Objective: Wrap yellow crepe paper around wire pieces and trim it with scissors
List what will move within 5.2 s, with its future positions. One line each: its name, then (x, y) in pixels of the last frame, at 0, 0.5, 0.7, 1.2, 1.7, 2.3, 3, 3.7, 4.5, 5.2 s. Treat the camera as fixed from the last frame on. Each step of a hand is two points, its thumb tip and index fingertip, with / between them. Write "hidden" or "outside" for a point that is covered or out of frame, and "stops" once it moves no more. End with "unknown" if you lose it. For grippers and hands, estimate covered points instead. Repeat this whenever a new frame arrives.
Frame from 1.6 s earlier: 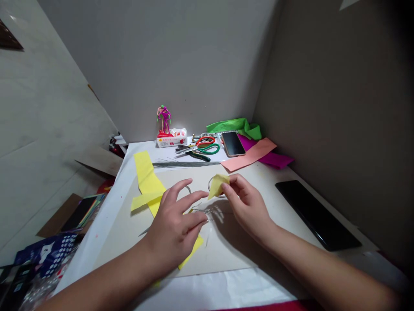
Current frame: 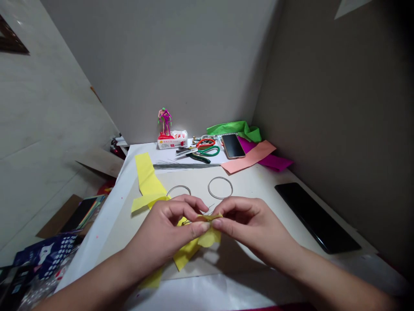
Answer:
small yellow crepe paper piece: (210, 231) (219, 216) (217, 217) (218, 231) (219, 235) (219, 236) (221, 237) (221, 237) (216, 239) (213, 239)
twisted wire figure partly wrapped in yellow: (198, 224) (204, 224) (204, 227) (204, 233) (202, 234) (203, 233) (202, 233) (202, 232) (199, 233) (198, 238)
left hand: (209, 224)/(202, 232) (210, 218)/(212, 238) (206, 217)/(208, 241) (204, 221)/(207, 247) (205, 220)/(202, 245) (206, 220)/(206, 245) (205, 222)/(208, 245) (204, 220)/(207, 240) (202, 220)/(205, 241) (205, 219)/(205, 238)
right hand: (212, 222)/(214, 223) (219, 203)/(222, 208) (217, 204)/(219, 208) (214, 215)/(214, 215) (213, 220)/(215, 220) (212, 220)/(213, 219) (210, 220)/(213, 221) (212, 218)/(211, 219) (211, 220)/(209, 219) (209, 215)/(208, 220)

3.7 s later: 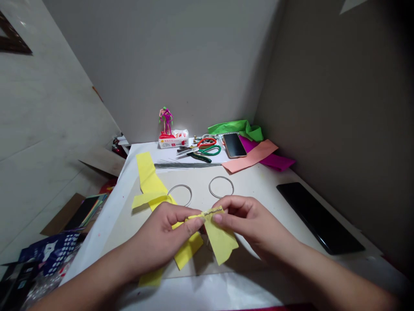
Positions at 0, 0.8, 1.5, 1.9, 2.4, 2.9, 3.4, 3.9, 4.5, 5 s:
small yellow crepe paper piece: (221, 237) (217, 239) (214, 238) (215, 238) (213, 244) (213, 244) (217, 239) (214, 243) (212, 244) (209, 246)
twisted wire figure partly wrapped in yellow: (202, 232) (199, 232) (198, 237) (198, 241) (195, 245) (196, 247) (202, 247) (196, 250) (194, 247) (191, 245)
left hand: (205, 219)/(208, 240) (203, 220)/(206, 240) (205, 218)/(206, 237) (205, 215)/(211, 232) (204, 217)/(206, 233) (203, 215)/(207, 234) (206, 210)/(209, 235) (205, 215)/(206, 240) (198, 225)/(202, 245) (193, 224)/(198, 241)
right hand: (213, 217)/(212, 218) (212, 219)/(210, 218) (209, 215)/(209, 220) (212, 214)/(209, 218) (209, 219)/(206, 217) (209, 219)/(206, 217) (210, 216)/(207, 215) (215, 221)/(203, 224) (212, 211)/(209, 218) (214, 221)/(212, 221)

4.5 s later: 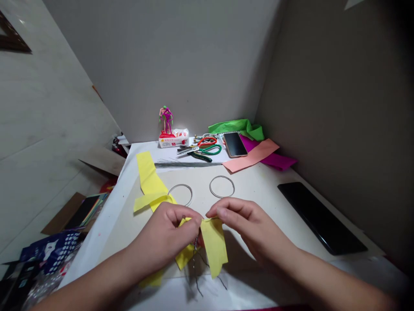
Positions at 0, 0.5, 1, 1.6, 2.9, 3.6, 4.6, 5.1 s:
small yellow crepe paper piece: (214, 245) (210, 247) (214, 254) (213, 246) (224, 223) (219, 218) (210, 229) (214, 225)
left hand: (199, 226)/(203, 247) (195, 225)/(200, 243) (201, 231)/(204, 248) (205, 218)/(205, 239) (205, 207)/(205, 245) (213, 237)/(207, 257) (216, 250)/(227, 244) (205, 221)/(208, 230)
right hand: (214, 212)/(210, 218) (216, 222)/(214, 222) (208, 228)/(211, 233) (213, 220)/(211, 226) (216, 227)/(210, 234) (210, 242)/(213, 243) (211, 241)/(211, 223) (212, 230)/(211, 227)

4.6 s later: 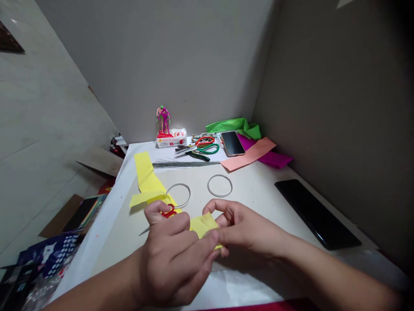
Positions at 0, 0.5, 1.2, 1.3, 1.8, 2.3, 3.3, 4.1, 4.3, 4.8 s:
small yellow crepe paper piece: (204, 227) (208, 223) (213, 227) (215, 227) (213, 225) (220, 226) (219, 212) (218, 214) (219, 218) (219, 225)
twisted wire figure partly wrapped in yellow: (192, 247) (191, 248) (199, 240) (200, 240) (200, 241) (200, 244) (201, 245) (203, 245) (208, 252) (213, 258)
left hand: (210, 248)/(221, 241) (200, 219)/(202, 227) (197, 212)/(186, 235) (197, 212)/(186, 236) (199, 207)/(198, 227) (206, 213)/(205, 232) (204, 236)/(211, 247) (209, 240)/(212, 245) (210, 247)/(215, 229) (214, 250)/(229, 230)
right hand: (205, 238)/(206, 221) (205, 227)/(206, 225) (208, 212)/(208, 216) (208, 212)/(210, 217) (218, 222)/(211, 222) (218, 219)/(212, 217) (212, 228)/(222, 236) (213, 230)/(219, 240) (216, 236)/(223, 245) (222, 248)/(224, 254)

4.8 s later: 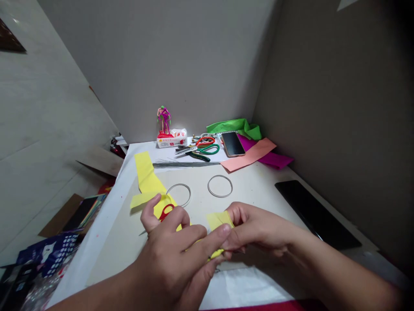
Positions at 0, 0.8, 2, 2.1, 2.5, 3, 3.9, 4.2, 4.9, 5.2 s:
small yellow crepe paper piece: (220, 225) (211, 238) (205, 223) (205, 224) (215, 222) (217, 210) (217, 209) (216, 215) (213, 222) (215, 226)
twisted wire figure partly wrapped in yellow: (214, 257) (199, 262) (188, 238) (189, 238) (197, 241) (201, 242) (203, 245) (200, 248) (196, 249) (196, 251)
left hand: (216, 249)/(231, 229) (212, 253)/(231, 253) (196, 207)/(194, 222) (197, 208)/(196, 222) (203, 213)/(205, 224) (209, 223)/(210, 222) (206, 225)/(209, 238) unknown
right hand: (223, 247)/(225, 253) (209, 245)/(213, 249) (218, 217)/(203, 200) (218, 217)/(203, 201) (222, 215)/(209, 213) (217, 214)/(212, 219) (209, 216)/(219, 227) (207, 224)/(220, 233) (208, 232)/(219, 242) (211, 238)/(219, 249)

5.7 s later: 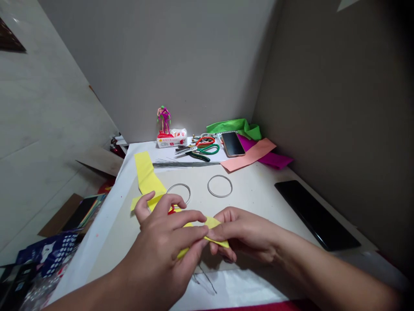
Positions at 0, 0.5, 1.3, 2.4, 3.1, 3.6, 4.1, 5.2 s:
small yellow crepe paper piece: (215, 231) (209, 233) (210, 224) (217, 218) (213, 213) (211, 216) (207, 222) (207, 224)
twisted wire figure partly wrapped in yellow: (195, 257) (189, 249) (195, 243) (197, 241) (197, 242) (194, 242) (196, 243) (192, 243)
left hand: (196, 232)/(214, 236) (197, 232)/(202, 244) (199, 215)/(200, 232) (203, 225)/(210, 230) (206, 227)/(209, 240) (204, 229)/(211, 230) (199, 227)/(205, 233) (199, 220)/(201, 222)
right hand: (209, 236)/(212, 253) (208, 238)/(201, 232) (220, 221)/(207, 211) (214, 219)/(216, 225) (206, 217)/(216, 227) (207, 219)/(215, 230) (207, 214)/(208, 207) (221, 223)/(204, 208)

